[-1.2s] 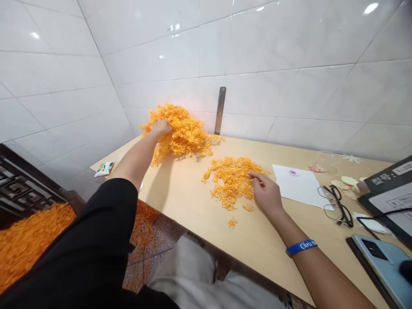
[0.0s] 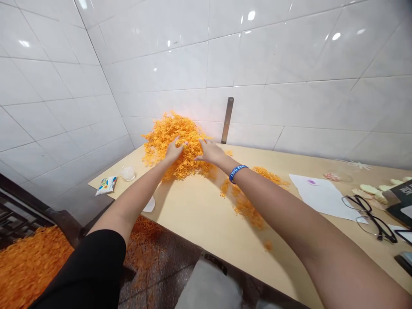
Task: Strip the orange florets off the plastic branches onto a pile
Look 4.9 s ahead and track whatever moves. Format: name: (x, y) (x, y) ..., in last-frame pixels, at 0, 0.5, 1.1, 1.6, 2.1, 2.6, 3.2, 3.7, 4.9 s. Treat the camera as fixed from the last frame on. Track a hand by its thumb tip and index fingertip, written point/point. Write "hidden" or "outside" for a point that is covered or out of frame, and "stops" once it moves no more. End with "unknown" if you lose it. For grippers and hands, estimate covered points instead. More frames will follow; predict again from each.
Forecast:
bunch of orange plastic branches: hidden (214, 158) (348, 76) outside (355, 167) (355, 97) outside outside outside
left hand: (186, 143)/(181, 136) (185, 153)/(179, 148) (188, 153)/(179, 147) (250, 225)/(244, 193) (294, 200)/(284, 169) (321, 101)/(314, 102) outside (381, 85)/(381, 91) (357, 91)/(371, 83)
right hand: (196, 156)/(199, 142) (216, 156)/(217, 153) (375, 70)/(365, 55) outside (358, 181)/(364, 170) (353, 105)/(338, 97) outside/(395, 106) (401, 131)/(370, 139) unknown

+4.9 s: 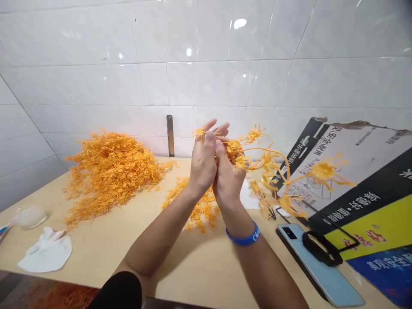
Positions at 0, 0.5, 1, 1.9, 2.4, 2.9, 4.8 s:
bunch of orange plastic branches: (254, 159) (242, 153) (240, 149) (252, 153) (251, 149) (242, 153) (246, 159)
left hand: (203, 130)/(219, 122) (193, 130)/(206, 129) (195, 123)/(204, 149) (203, 133)/(209, 135) (220, 135)/(228, 129) (204, 126)/(229, 130) (209, 131)/(222, 137)

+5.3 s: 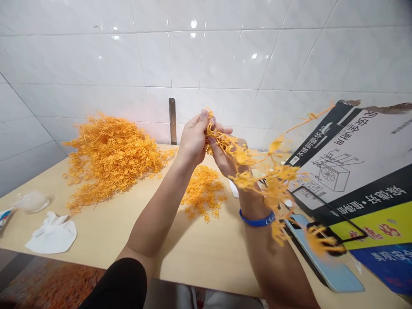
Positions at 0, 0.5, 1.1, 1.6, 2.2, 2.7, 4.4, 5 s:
bunch of orange plastic branches: (254, 167) (270, 172) (262, 160) (257, 176) (285, 197) (265, 186) (254, 175) (284, 167)
left hand: (210, 100)/(217, 124) (177, 107)/(182, 115) (219, 109)/(227, 112) (213, 109)/(215, 126) (172, 90)/(181, 116) (201, 90)/(209, 123) (209, 120)/(216, 123) (201, 129)/(197, 111)
right hand: (209, 139)/(210, 149) (217, 127)/(211, 135) (222, 123)/(216, 126) (215, 126)/(213, 141) (227, 129)/(235, 162) (224, 127)/(215, 146) unknown

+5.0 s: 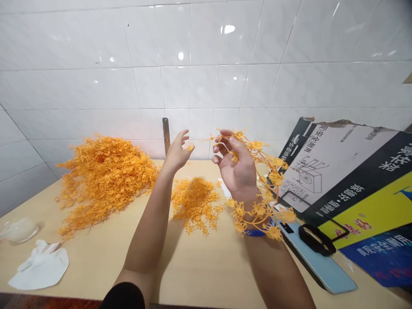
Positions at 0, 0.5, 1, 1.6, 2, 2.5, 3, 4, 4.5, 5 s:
bunch of orange plastic branches: (261, 176) (255, 172) (252, 182) (235, 143) (243, 160) (242, 169) (192, 181) (203, 203) (208, 195) (204, 206)
left hand: (193, 146)/(189, 131) (219, 142)/(226, 144) (196, 135)/(199, 125) (203, 131)/(208, 139) (187, 131)/(189, 130) (212, 147)/(209, 162) (185, 181)/(184, 191) (200, 203)/(202, 200) (202, 201)/(202, 199) unknown
right hand: (229, 137)/(220, 134) (217, 137)/(209, 153) (200, 153)/(207, 182) (199, 149)/(204, 173) (183, 178)/(194, 200) (196, 159)/(202, 180) (201, 203)/(197, 206) (202, 208)/(205, 204) (211, 197)/(211, 195) (204, 207)/(205, 206)

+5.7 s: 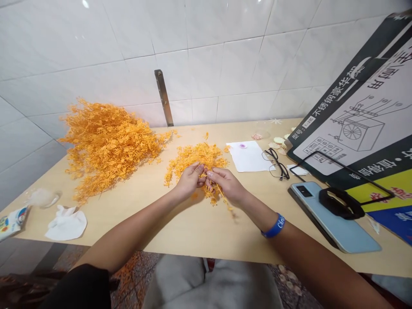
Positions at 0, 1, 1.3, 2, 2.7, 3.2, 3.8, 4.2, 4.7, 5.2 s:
bunch of orange plastic branches: (210, 180) (211, 181) (214, 182) (210, 181) (206, 176) (214, 180) (241, 151) (238, 153) (225, 165) (236, 152)
left hand: (208, 163)/(204, 173) (207, 172)/(219, 169) (196, 157)/(202, 161) (187, 156)/(187, 146) (194, 157)/(195, 162) (181, 154)/(186, 154) (181, 153)/(186, 150) (206, 173)/(209, 169) (218, 185)/(215, 193) (209, 179)/(217, 179)
right hand: (206, 172)/(211, 185) (206, 174)/(211, 185) (211, 171)/(214, 185) (206, 176)/(216, 188) (205, 175)/(213, 186) (212, 179)/(224, 190) (234, 151)/(231, 156) (224, 160)/(217, 161) (221, 161)/(219, 171) (230, 156)/(226, 167)

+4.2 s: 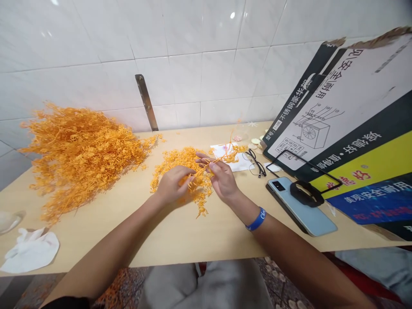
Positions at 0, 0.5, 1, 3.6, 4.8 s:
bunch of orange plastic branches: (220, 156) (210, 168) (218, 155) (193, 179) (233, 162)
left hand: (192, 177)/(195, 172) (203, 188)/(202, 196) (196, 182)/(203, 182) (165, 153)/(166, 162) (171, 166)/(179, 164)
right hand: (207, 163)/(201, 165) (205, 165)/(204, 174) (213, 159)/(210, 170) (202, 181)/(190, 178) (222, 157)/(218, 145)

